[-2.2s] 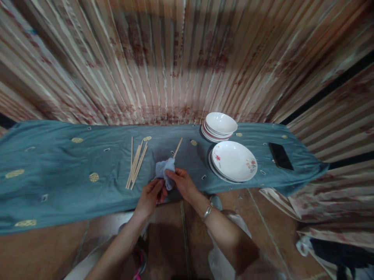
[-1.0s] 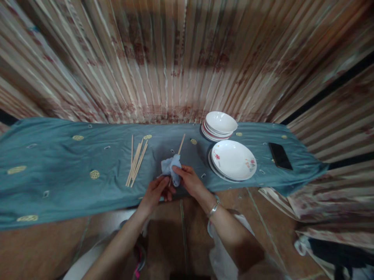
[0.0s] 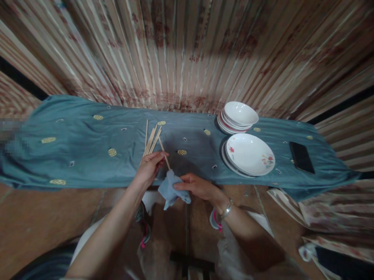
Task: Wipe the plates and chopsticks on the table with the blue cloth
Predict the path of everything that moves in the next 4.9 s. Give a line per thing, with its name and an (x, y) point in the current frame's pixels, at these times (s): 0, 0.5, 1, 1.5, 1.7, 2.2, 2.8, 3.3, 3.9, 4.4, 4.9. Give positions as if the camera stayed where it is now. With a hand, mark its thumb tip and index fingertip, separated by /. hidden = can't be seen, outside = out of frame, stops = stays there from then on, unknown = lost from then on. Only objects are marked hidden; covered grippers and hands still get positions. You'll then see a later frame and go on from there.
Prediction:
light blue cloth: (172, 190) (175, 181) (174, 193) (183, 171) (193, 157) (193, 153) (208, 137) (228, 125) (201, 153) (204, 155) (208, 154)
single wooden chopstick: (167, 162) (176, 168) (171, 165) (183, 165) (194, 152) (193, 152) (201, 162) (199, 165) (196, 139) (201, 140) (203, 140)
left hand: (169, 154)/(167, 155) (175, 156)/(175, 159) (174, 156)/(169, 161) (180, 159)/(176, 159) (185, 165)/(180, 166) (192, 172)/(189, 174) (198, 184)/(195, 188) (195, 184)/(191, 187) (196, 156)/(198, 158) (200, 153)/(203, 151) (201, 155)/(204, 153)
right hand: (174, 186)/(176, 194) (178, 177)/(176, 183) (175, 192)/(177, 196) (184, 169)/(182, 172) (192, 155)/(191, 160) (195, 150)/(193, 156) (210, 134)/(207, 140) (230, 127)/(227, 125) (205, 158)/(198, 150) (207, 157)/(201, 150) (211, 154)/(206, 145)

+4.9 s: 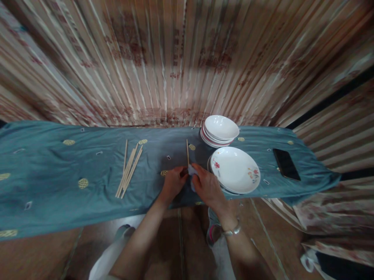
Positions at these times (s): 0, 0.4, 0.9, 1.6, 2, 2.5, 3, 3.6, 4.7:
light blue cloth: (192, 175) (173, 184) (166, 184) (170, 183) (167, 184) (168, 179) (166, 177) (166, 183) (165, 185)
pair of wooden chopsticks: hidden hidden (133, 168) (136, 172) (136, 172) (141, 163) (159, 169) (161, 176) (165, 175)
left hand: (186, 175)/(189, 172) (152, 174)/(155, 171) (131, 179)/(132, 175) (134, 180)/(131, 181) (133, 182)/(132, 182) (131, 181)/(132, 181) (157, 191)/(156, 189) (161, 193)/(159, 190) (164, 193)/(163, 191)
right hand: (195, 175)/(190, 165) (176, 180)/(174, 171) (170, 179)/(167, 171) (173, 179)/(170, 170) (170, 180)/(167, 171) (170, 176)/(168, 172) (170, 169)/(164, 170) (165, 179)/(164, 179) (165, 187)/(165, 186)

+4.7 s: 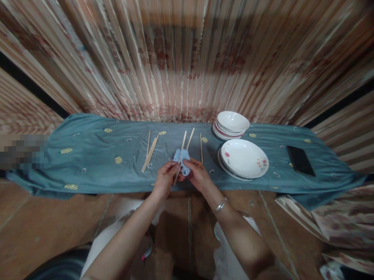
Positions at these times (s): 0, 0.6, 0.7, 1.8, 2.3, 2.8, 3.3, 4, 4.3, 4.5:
light blue cloth: (182, 160) (190, 156) (190, 157) hidden (187, 160) (185, 162) (182, 162) (198, 152) (196, 152) (187, 157)
pair of wooden chopsticks: (183, 153) (182, 153) (185, 154) (189, 158) (188, 158) (186, 161) (184, 160) (190, 168) (188, 166) (185, 164)
left hand: (182, 165)/(180, 166) (181, 162)/(179, 165) (183, 163)/(181, 166) (185, 169)/(182, 175) (186, 169)/(181, 173) (185, 169)/(181, 176) (184, 170)/(181, 175) (186, 175)/(187, 182) (185, 174)/(185, 181) (182, 170)/(183, 176)
right hand: (183, 161)/(182, 162) (198, 155)/(196, 152) (194, 157)/(193, 155) unknown

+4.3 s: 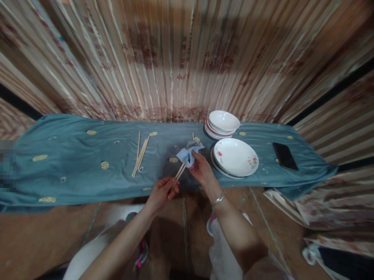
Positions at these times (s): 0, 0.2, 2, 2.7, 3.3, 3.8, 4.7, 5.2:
light blue cloth: (189, 153) (180, 159) (185, 156) (185, 157) (176, 164) stops
pair of wooden chopsticks: (182, 169) (178, 167) (180, 165) (184, 161) (181, 154) stops
left hand: (178, 178)/(179, 184) (175, 173)/(176, 180) (176, 172)/(177, 178) (178, 173)/(179, 177) (176, 171)/(175, 180) (179, 173)/(177, 181) (178, 171)/(178, 181) (177, 171)/(177, 181)
right hand: (190, 151)/(192, 150) (180, 158)/(180, 159) (186, 154)/(188, 155) (186, 154)/(188, 155) (177, 162)/(178, 163) (181, 159)/(181, 160) stops

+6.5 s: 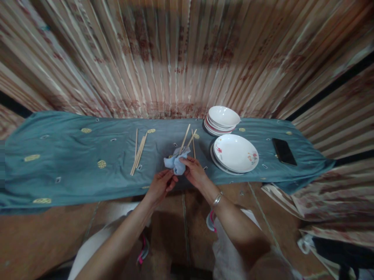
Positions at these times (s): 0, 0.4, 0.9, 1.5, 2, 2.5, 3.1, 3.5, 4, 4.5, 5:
light blue cloth: (177, 161) (178, 161) (174, 164) (196, 149) (200, 148) (179, 163) (173, 179) (169, 186) (168, 189) (172, 196) (192, 187)
pair of wooden chopsticks: (181, 151) (183, 150) (180, 150) (192, 158) (193, 161) (184, 152) (169, 161) (163, 169) (159, 169) (157, 167) (168, 167)
left hand: (177, 169)/(176, 178) (179, 171)/(177, 175) (176, 170)/(174, 176) (181, 178)/(180, 182) (181, 181)/(180, 186) (179, 175)/(177, 182) (166, 164)/(167, 163) (165, 166)/(167, 166) (162, 163)/(161, 165) (159, 161)/(158, 162) (171, 161)/(169, 163)
right hand: (179, 159)/(179, 159) (180, 158)/(180, 158) (176, 161)/(176, 160) (197, 146)/(199, 145) (201, 145)/(204, 145) (181, 161)/(181, 159) (172, 177)/(171, 175) (168, 184)/(166, 184) (166, 186)/(166, 187) (169, 196)/(170, 198) (190, 186)/(191, 189)

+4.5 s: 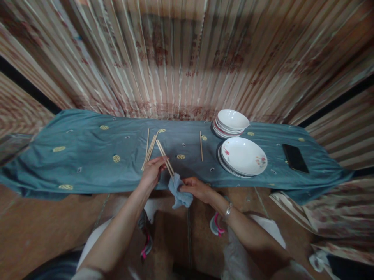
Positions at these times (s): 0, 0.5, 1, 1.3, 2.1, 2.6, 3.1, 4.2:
light blue cloth: (179, 192) (198, 185) (201, 175) (198, 174) (199, 169) (199, 170) (203, 174) (185, 166)
pair of wooden chopsticks: (167, 163) (176, 164) (190, 153) (195, 145) (197, 144) (199, 145) stops
left hand: (169, 157)/(167, 159) (180, 159)/(177, 161) (194, 148)/(191, 151) (198, 140)/(194, 144) (198, 141)/(198, 142) (199, 145)/(200, 144) (198, 149)/(198, 146) (145, 166)/(143, 161)
right hand: (176, 191)/(177, 193) (197, 184)/(197, 187) (203, 172)/(197, 162) (203, 170)/(197, 157) (204, 169)/(199, 158) (204, 169)/(198, 160) (207, 170)/(200, 161) (187, 156)/(182, 156)

